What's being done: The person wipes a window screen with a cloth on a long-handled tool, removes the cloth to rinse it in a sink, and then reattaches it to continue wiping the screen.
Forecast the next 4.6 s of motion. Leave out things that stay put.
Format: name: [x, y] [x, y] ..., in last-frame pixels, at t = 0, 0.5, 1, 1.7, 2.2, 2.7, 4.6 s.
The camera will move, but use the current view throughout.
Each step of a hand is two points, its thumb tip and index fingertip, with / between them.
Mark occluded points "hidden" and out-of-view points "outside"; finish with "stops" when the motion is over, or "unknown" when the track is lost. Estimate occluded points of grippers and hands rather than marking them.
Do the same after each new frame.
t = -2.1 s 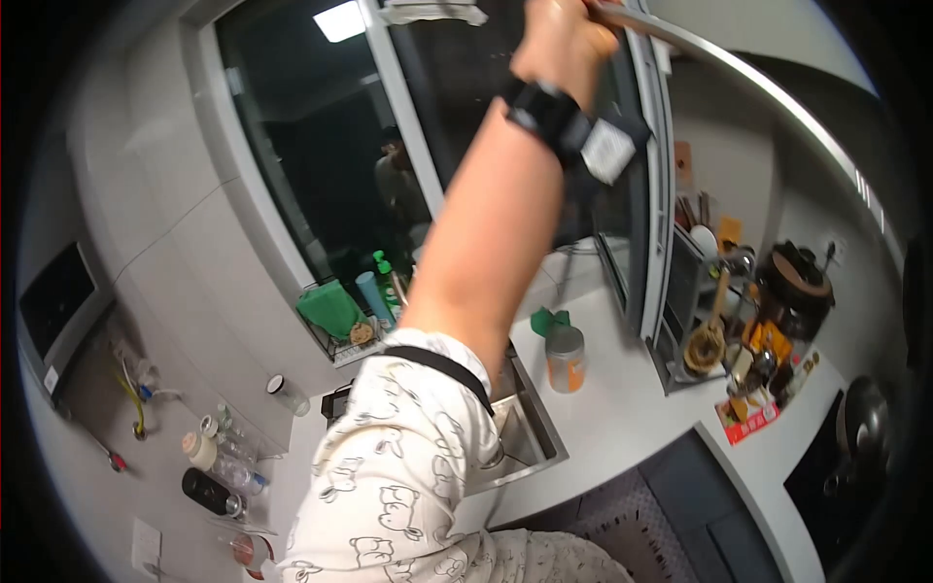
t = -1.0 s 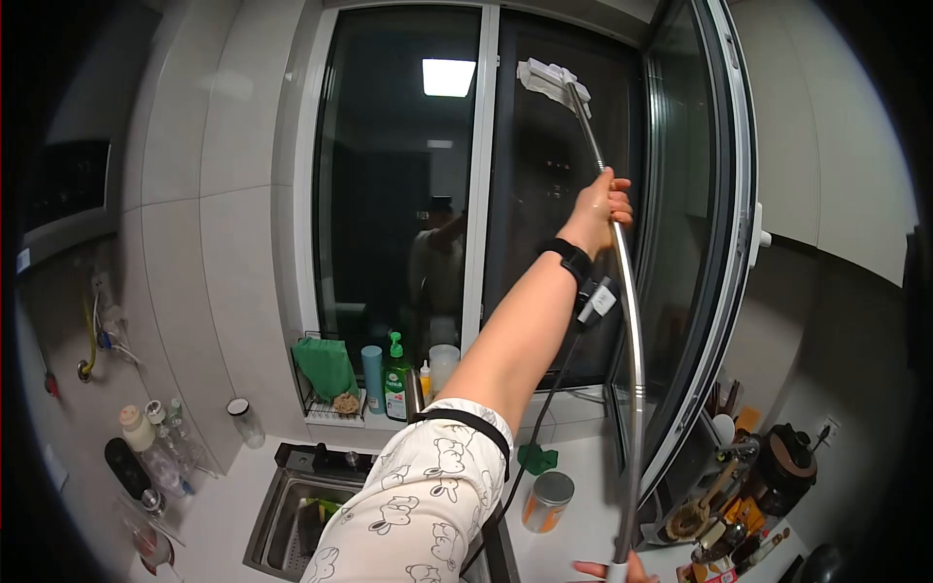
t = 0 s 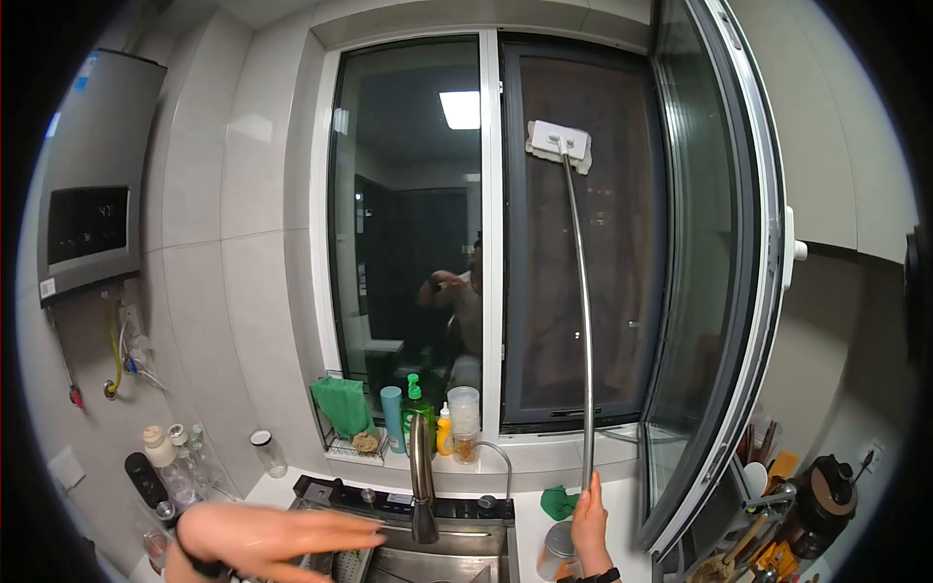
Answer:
long-handled metal mop with white cloth head: [586, 306] [576, 211] [583, 285] [585, 264] [608, 297] [610, 262] [614, 451]
left hand: outside/[376, 539] outside/[297, 560] outside/[256, 560] outside/[322, 571] [628, 340]/[623, 352] [617, 292]/[597, 278] [637, 514]/[617, 500]
right hand: [585, 495]/[596, 472] [587, 361]/[598, 340] [586, 460]/[595, 450] [590, 429]/[595, 437] [623, 473]/[625, 479] [619, 454]/[597, 446] outside

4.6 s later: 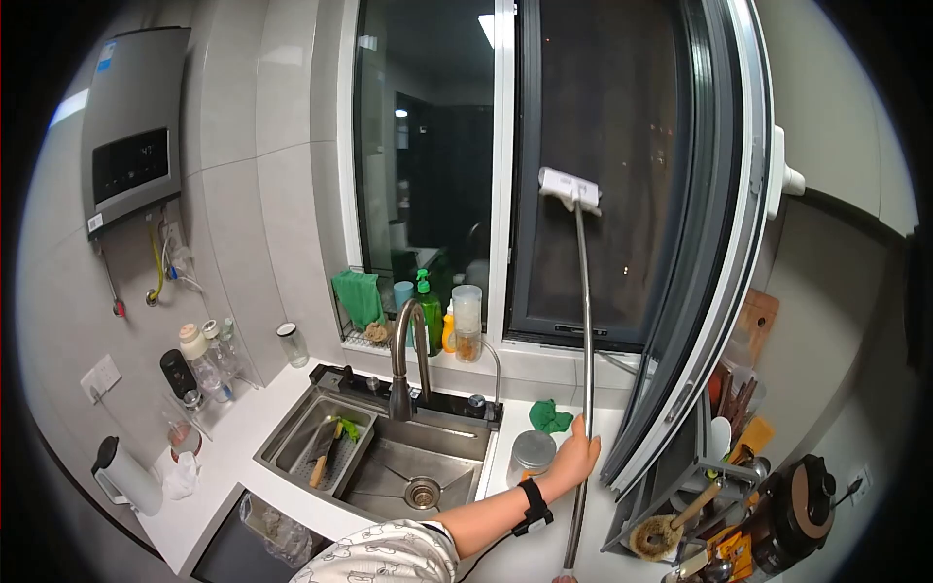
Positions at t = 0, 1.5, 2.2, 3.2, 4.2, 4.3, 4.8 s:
long-handled metal mop with white cloth head: [588, 364] [626, 180] [618, 213] [639, 153] [639, 220] [641, 193] [622, 251]
left hand: [596, 438]/[580, 417] [442, 485]/[450, 464] [186, 521]/[202, 465] [163, 296]/[225, 191] [181, 374]/[227, 285] [200, 374]/[245, 288] [570, 289]/[562, 265]
right hand: outside [607, 353]/[623, 331] [592, 384]/[612, 363] [623, 306]/[637, 299] [595, 384]/[588, 399] [607, 349]/[601, 366] [563, 418]/[544, 436]

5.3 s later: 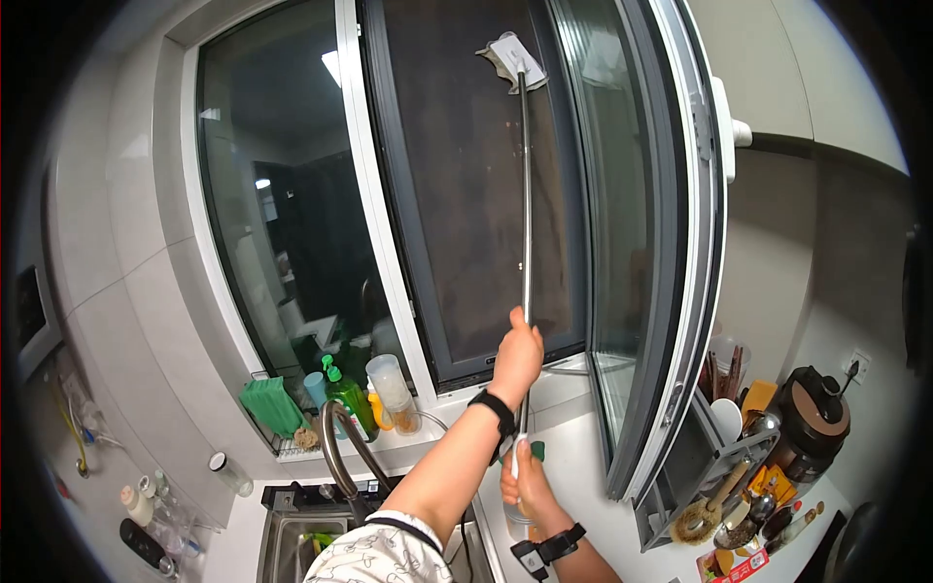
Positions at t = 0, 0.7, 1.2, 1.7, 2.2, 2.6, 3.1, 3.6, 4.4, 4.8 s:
long-handled metal mop with white cloth head: [528, 248] [470, 261] [498, 332] [496, 332] [497, 261] [496, 323] [506, 347] [505, 369] [364, 359] [354, 363]
left hand: [534, 330]/[517, 312] [474, 327]/[458, 313] [515, 434]/[501, 424] [518, 442]/[503, 437] [528, 345]/[514, 349] [538, 440]/[525, 440] [552, 476]/[537, 474] [546, 487]/[537, 484] [357, 450]/[345, 452] [252, 569]/[264, 561]
right hand: [526, 439]/[509, 467] [449, 451]/[428, 483] [505, 536]/[491, 563] [510, 543]/[502, 568] [532, 470]/[530, 500] [542, 538]/[537, 554] [559, 567]/[555, 582] [549, 577]/outside [382, 359]/[406, 348] [371, 326]/[368, 333]

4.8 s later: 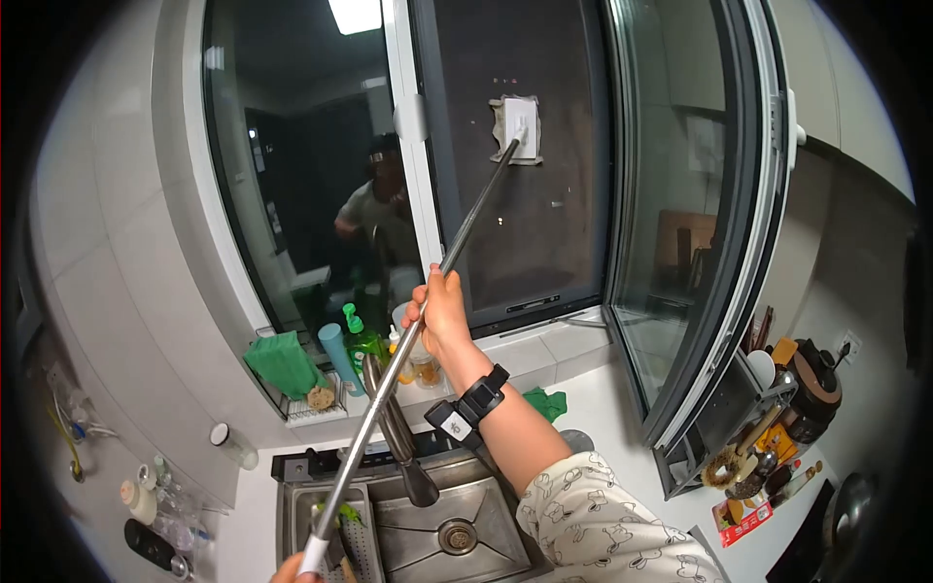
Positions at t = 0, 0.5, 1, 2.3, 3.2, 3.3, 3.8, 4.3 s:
long-handled metal mop with white cloth head: [426, 306] [417, 336] [475, 302] [451, 345] [510, 367] [491, 373] [502, 389] [508, 402]
left hand: [309, 574]/[318, 558] [338, 545]/[335, 535] [381, 503]/[377, 494] [330, 574]/[326, 554] [414, 563]/[412, 546] [388, 569]/[384, 553] [404, 570]/[397, 555] [410, 578]/[407, 560]
right hand: [436, 266]/[429, 273] [440, 277]/[435, 287] [505, 231]/[500, 241] [462, 303]/[454, 312] [530, 308]/[517, 316] [513, 316]/[500, 325] [524, 333]/[513, 342] [527, 344]/[516, 354]

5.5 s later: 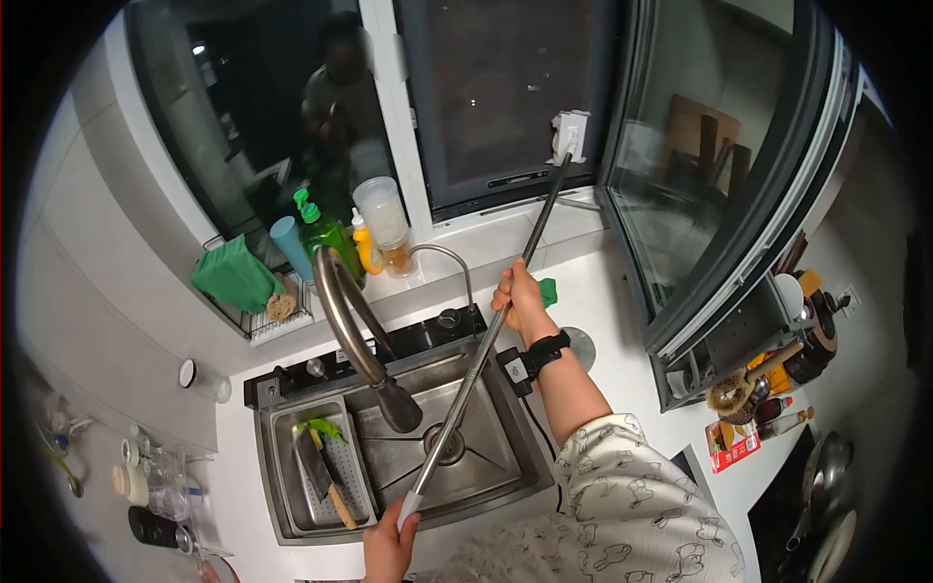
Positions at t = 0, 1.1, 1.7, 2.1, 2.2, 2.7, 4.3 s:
long-handled metal mop with white cloth head: [496, 324] [391, 325] [424, 312] [392, 174] [409, 178] [487, 204] [505, 289]
left hand: [411, 525]/[402, 508] outside/[301, 570] [359, 568]/[344, 550] [371, 519]/[356, 495] [388, 506]/[373, 482] [381, 471]/[367, 449] [409, 517]/[396, 499]
right hand: [519, 258]/[505, 273] [424, 234]/[409, 253] [441, 242]/[429, 261] [409, 82]/[398, 107] [424, 89]/[412, 115] [513, 137]/[501, 154] [512, 238]/[539, 219]

